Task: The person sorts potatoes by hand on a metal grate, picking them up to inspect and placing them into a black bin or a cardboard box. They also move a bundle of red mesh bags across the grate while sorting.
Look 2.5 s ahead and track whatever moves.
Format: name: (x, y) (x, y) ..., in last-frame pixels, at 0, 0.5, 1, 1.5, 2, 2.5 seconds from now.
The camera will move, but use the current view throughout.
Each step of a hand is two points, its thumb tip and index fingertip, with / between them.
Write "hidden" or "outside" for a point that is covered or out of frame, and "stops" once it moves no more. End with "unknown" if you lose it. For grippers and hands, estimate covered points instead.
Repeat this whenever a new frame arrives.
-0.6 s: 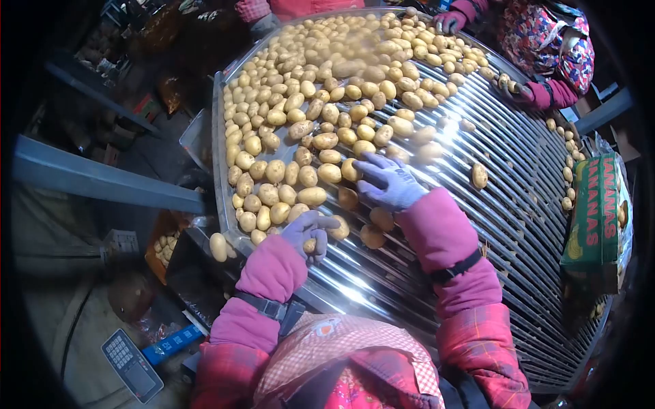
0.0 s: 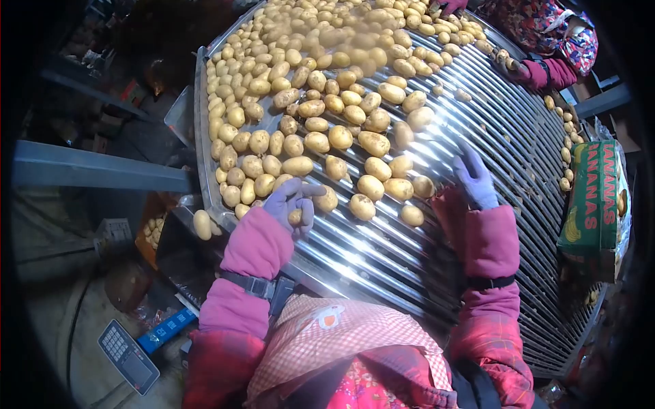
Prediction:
blemished yellow potato: (325, 199) (321, 204) (243, 206) hidden hidden hidden
bundle of red mesh bags: (447, 204) (469, 203) (432, 176) (448, 181) stops
left hand: (296, 181)/(322, 195) (283, 176)/(311, 180) (228, 213)/(238, 191) (149, 153)/(154, 149) (326, 189)/(319, 149) (302, 206)/(306, 180)
right hand: (452, 163)/(455, 146) (457, 212)/(479, 189) (416, 193)/(432, 168) (439, 194)/(460, 169) stops

